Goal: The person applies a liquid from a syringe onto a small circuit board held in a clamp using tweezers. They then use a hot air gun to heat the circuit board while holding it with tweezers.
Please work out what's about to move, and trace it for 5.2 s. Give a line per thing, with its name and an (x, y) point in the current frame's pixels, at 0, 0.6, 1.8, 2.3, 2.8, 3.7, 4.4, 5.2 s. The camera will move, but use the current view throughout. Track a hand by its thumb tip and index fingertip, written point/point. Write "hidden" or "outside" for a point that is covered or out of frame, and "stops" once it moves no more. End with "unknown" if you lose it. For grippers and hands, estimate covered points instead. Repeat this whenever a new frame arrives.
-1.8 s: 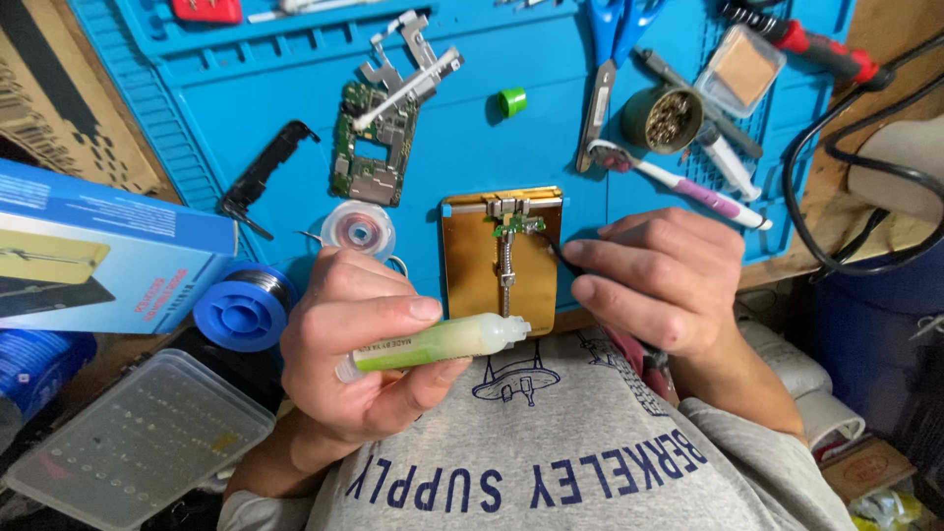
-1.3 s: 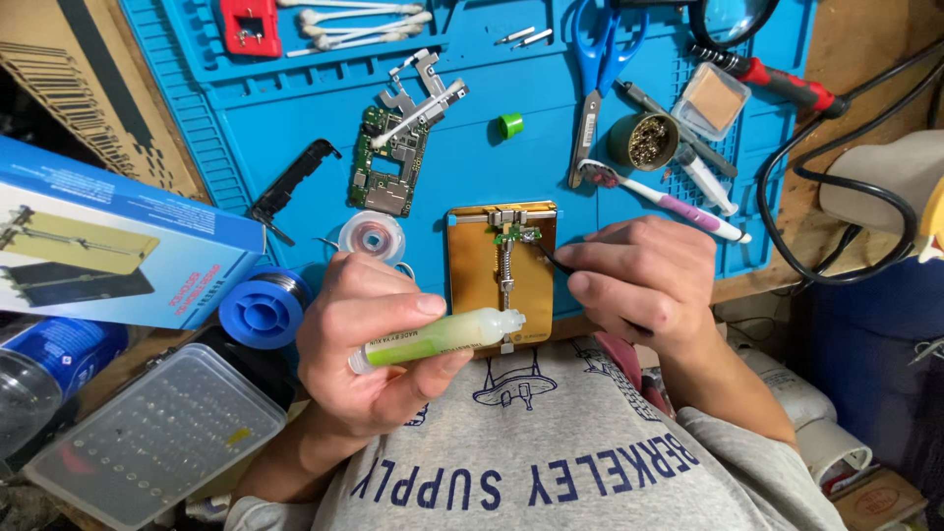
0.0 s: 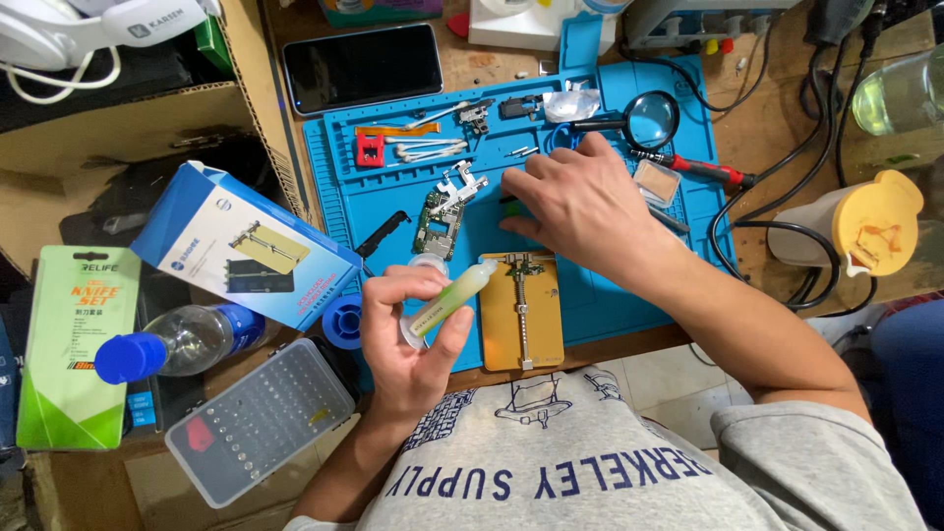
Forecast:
flux syringe with green label: (448, 301) (453, 301) (460, 303) (455, 317) (455, 324) (458, 326) (392, 202) (394, 208)
small green syringe cap: (510, 207) (533, 239) (522, 273) (513, 287) (520, 309) (511, 304) (434, 179) (439, 187)
black curved tweezers: (565, 208) (583, 232) (570, 259) (558, 275) (570, 303) (538, 296) (453, 178) (535, 180)
left hand: (467, 312)/(440, 299) (470, 313)/(442, 297) (479, 312)/(452, 294) (474, 325)/(452, 303) (472, 332)/(449, 311) (474, 333)/(449, 312) (474, 415)/(495, 380) (514, 384)/(522, 362)
right hand: (509, 223)/(523, 201) (545, 253)/(528, 229) (528, 279)/(520, 259) (524, 292)/(521, 277) (521, 326)/(524, 293) (515, 315)/(514, 303) (435, 193)/(436, 163) (519, 194)/(544, 204)

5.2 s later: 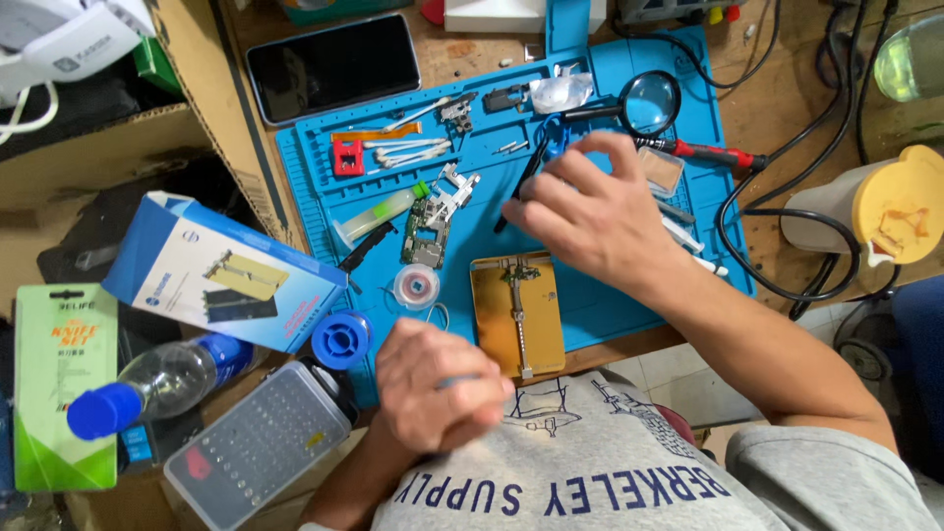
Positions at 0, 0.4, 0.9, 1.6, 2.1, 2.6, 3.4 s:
black curved tweezers: (522, 183) (505, 174) (490, 160) stops
left hand: (500, 424)/(512, 391) (485, 420)/(500, 395) (486, 424)/(500, 399) (492, 425)/(529, 384) (559, 359)/(571, 349) (620, 384)/(625, 372) (591, 389)/(580, 381)
right hand: (503, 204)/(529, 215) (510, 192)/(525, 213) (504, 177)/(514, 201) (656, 260)/(646, 258) (724, 263)/(718, 284) (706, 264)/(724, 239) (812, 345)/(811, 334)

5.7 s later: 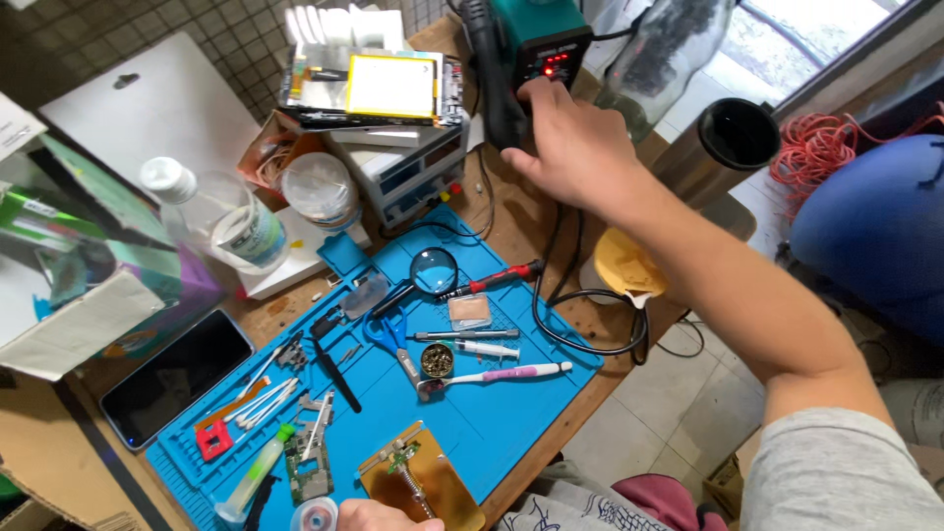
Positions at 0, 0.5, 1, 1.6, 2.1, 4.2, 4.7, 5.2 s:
black hot air gun with metal nozzle: (488, 66) (481, 64) (497, 89) (489, 165) (331, 530) (465, 379) (494, 366) (489, 352)
right hand: (503, 161)/(527, 106) (470, 137)/(509, 106) (496, 183)/(513, 153) (536, 320)/(535, 253) outside/(458, 465) (544, 443)/(487, 413) (542, 376)/(540, 368) (552, 425)/(530, 404)

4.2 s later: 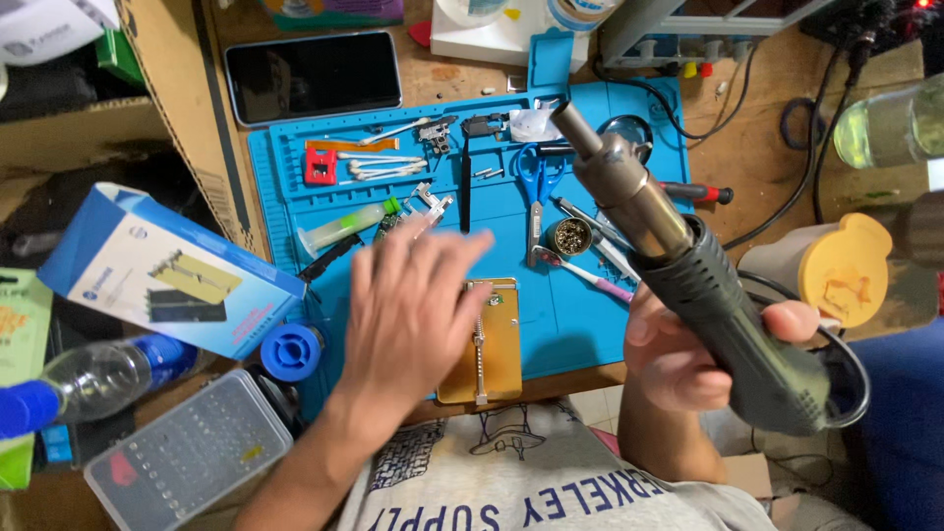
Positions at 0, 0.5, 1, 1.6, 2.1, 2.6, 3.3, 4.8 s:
black curved tweezers: (466, 184) (466, 184) (477, 188) (489, 316) (497, 403) (478, 373) (424, 352) (462, 340)
black hot air gun with metal nozzle: (690, 280) (676, 286) (702, 269) (752, 238) (671, 232) (744, 263) (762, 262) (681, 267)
left hand: (492, 296)/(486, 245) (484, 230)/(494, 194) (447, 207)/(476, 174) (502, 380)/(475, 352) (495, 414)/(490, 395) (471, 381)/(462, 366) (433, 358)/(417, 368) (466, 349)/(448, 350)
right hand: (724, 391)/(662, 324) (733, 327)/(705, 315) (709, 376)/(679, 341) (736, 358)/(687, 307) (674, 331)/(736, 293) (761, 385)/(703, 327) (782, 386)/(725, 337) (725, 365)/(737, 304)

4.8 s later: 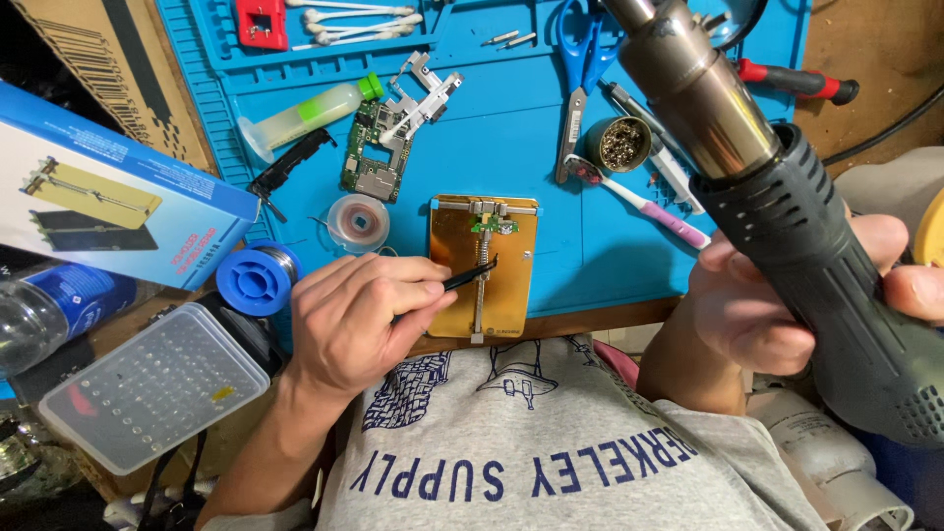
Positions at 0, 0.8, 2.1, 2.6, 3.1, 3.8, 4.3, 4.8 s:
black curved tweezers: (454, 280) (446, 260) (455, 245) (441, 250) (441, 248) (474, 288) (458, 318) (442, 306)
black hot air gun with metal nozzle: (774, 207) (773, 214) (780, 226) (774, 220) (770, 214) (787, 232) (794, 245) (811, 262)
left hand: (458, 298)/(433, 300) (448, 253)/(462, 262) (450, 239)/(469, 246) (440, 242)/(463, 246) (445, 244)/(463, 246) (456, 296)/(465, 293) (462, 344)/(470, 307) (422, 337)/(440, 301)
right hand: (809, 354)/(848, 270) (815, 355)/(803, 275) (780, 311)/(807, 272) (817, 373)/(751, 302) (814, 356)/(780, 299) (861, 382)/(916, 298) (893, 414)/(928, 312) (865, 409)/(900, 342)

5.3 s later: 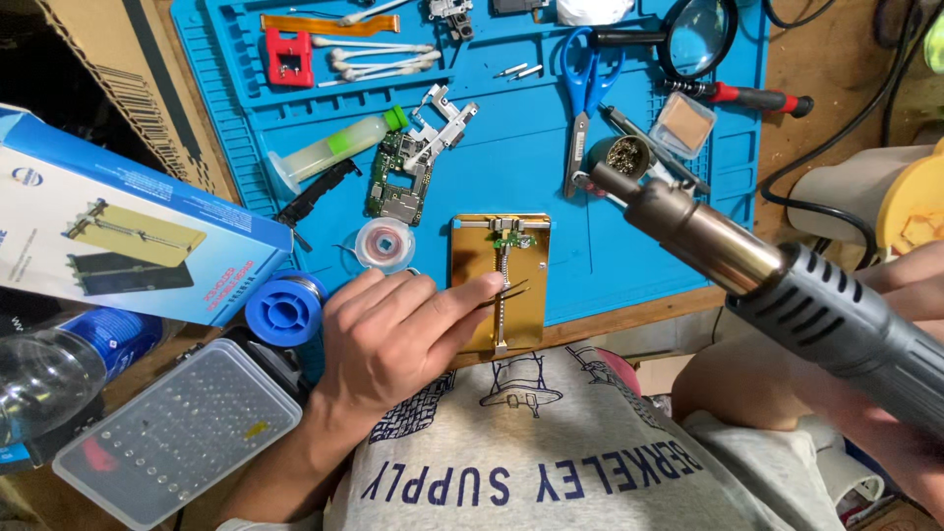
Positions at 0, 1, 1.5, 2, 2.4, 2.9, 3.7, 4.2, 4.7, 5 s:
black curved tweezers: (499, 294) (480, 288) (483, 289) (484, 295) (492, 292) (505, 314) (503, 314) (498, 296) (503, 314) (500, 281)
black hot air gun with metal nozzle: (804, 299) (664, 309) (664, 305) (659, 301) (668, 303) (666, 306) (663, 303) (658, 306) (663, 303) (666, 313)
left hand: (491, 308)/(496, 280) (464, 290)/(465, 302) (467, 291)/(463, 303) (477, 300)/(464, 300) (461, 288)/(476, 294) (472, 305)/(480, 321) (482, 303)/(504, 295) (477, 290)/(497, 284) (502, 320)/(499, 287) (477, 287)/(492, 273)
right hand: (936, 521)/(878, 369) (768, 416)/(785, 311) (753, 420)/(764, 304) (741, 410)/(761, 312) (745, 404)/(759, 313) (752, 409)/(765, 312) (747, 420)/(759, 309) (745, 412)/(764, 315) (749, 421)/(763, 313) (743, 410)/(760, 321)

